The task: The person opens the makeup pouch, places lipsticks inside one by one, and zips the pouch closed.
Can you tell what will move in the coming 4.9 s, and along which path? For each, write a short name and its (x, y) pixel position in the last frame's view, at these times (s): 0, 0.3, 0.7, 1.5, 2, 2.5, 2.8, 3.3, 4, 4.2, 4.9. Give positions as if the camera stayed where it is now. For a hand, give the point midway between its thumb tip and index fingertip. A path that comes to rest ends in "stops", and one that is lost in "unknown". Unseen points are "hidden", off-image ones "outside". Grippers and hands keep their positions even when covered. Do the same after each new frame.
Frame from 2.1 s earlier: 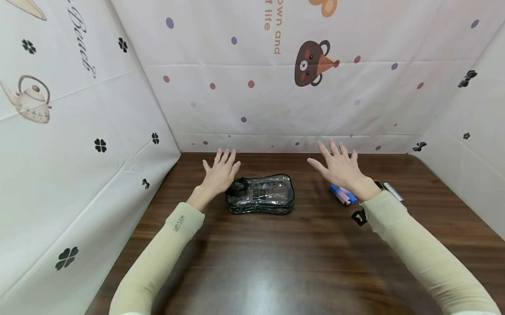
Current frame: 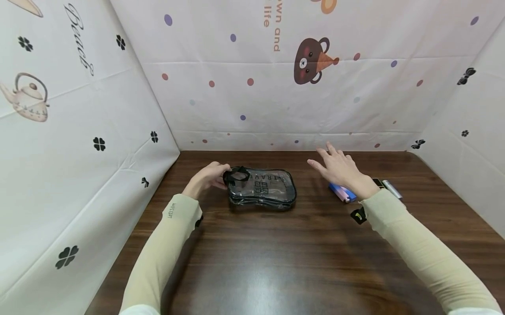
clear makeup pouch with black trim: (262, 188) (262, 187) (268, 184) (272, 178) (268, 163) (262, 174) stops
left hand: (231, 172) (233, 164) (243, 160) (253, 162) (257, 153) (261, 153) (263, 152) (266, 152) (266, 155) (262, 155) (261, 155)
right hand: (316, 155) (315, 157) (316, 158) (316, 159) (315, 159) (307, 157) (298, 153) (282, 159) stops

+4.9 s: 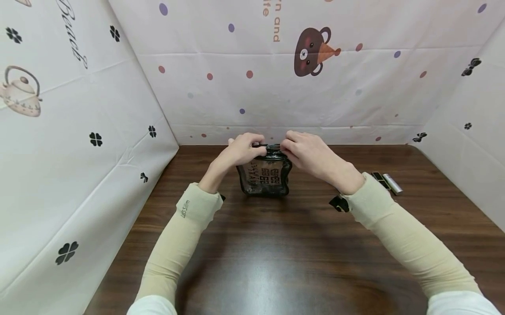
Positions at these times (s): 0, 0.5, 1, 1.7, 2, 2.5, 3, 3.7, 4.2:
clear makeup pouch with black trim: (264, 171) (265, 171) (262, 169) (263, 169) (261, 168) (274, 163) (281, 182) stops
left hand: (260, 150) (260, 149) (257, 148) (256, 147) (256, 147) (255, 153) (258, 168) stops
right hand: (285, 153) (290, 151) (294, 148) (295, 153) (294, 154) (287, 145) (269, 161) (259, 166) (260, 166)

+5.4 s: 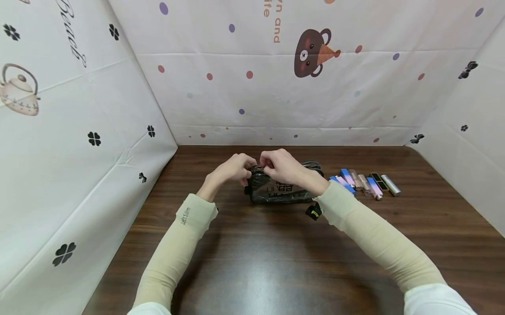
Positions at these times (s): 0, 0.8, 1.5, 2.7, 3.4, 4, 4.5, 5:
left hand: (255, 174) (254, 174) (252, 175) (251, 174) (246, 174) stops
right hand: (265, 167) (269, 168) (272, 167) (283, 167) (293, 164) (303, 161) (312, 158) (316, 164)

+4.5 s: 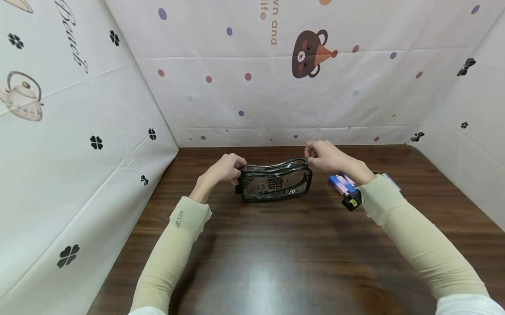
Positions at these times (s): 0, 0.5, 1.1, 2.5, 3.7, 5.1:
left hand: (242, 174) (242, 173) (243, 173) (243, 174) (250, 165) (252, 170)
right hand: (311, 158) (315, 164) (315, 166) (316, 172) (316, 175) (341, 185)

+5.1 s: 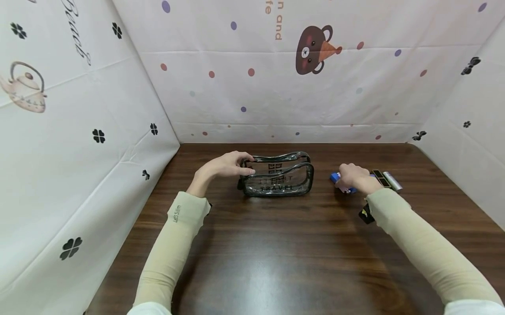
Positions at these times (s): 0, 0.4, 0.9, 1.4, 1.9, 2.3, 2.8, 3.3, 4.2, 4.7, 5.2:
blue and pink lipstick: (339, 182) (335, 183) (334, 178) (328, 162) (315, 152) (297, 154) (278, 161) (270, 165) (271, 187) stops
right hand: (342, 183) (341, 188) (341, 182) (333, 165) (321, 156) (302, 156) (281, 164) (272, 169) (307, 147) (341, 171) (346, 179)

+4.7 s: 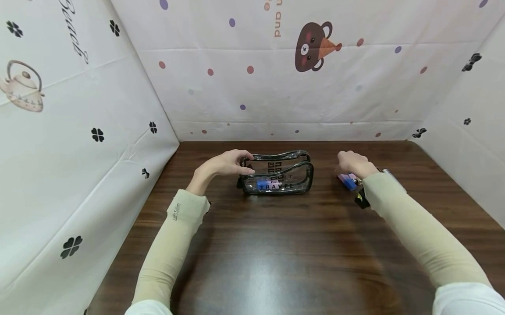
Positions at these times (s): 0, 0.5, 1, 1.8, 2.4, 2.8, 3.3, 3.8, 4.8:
blue and pink lipstick: (347, 181) (345, 180) (341, 180) (325, 155) (307, 150) (298, 155) (295, 157) (291, 184) (291, 184)
right hand: (341, 169) (346, 177) (345, 179) (331, 158) (311, 152) (300, 156) (299, 158) (298, 160) (344, 164)

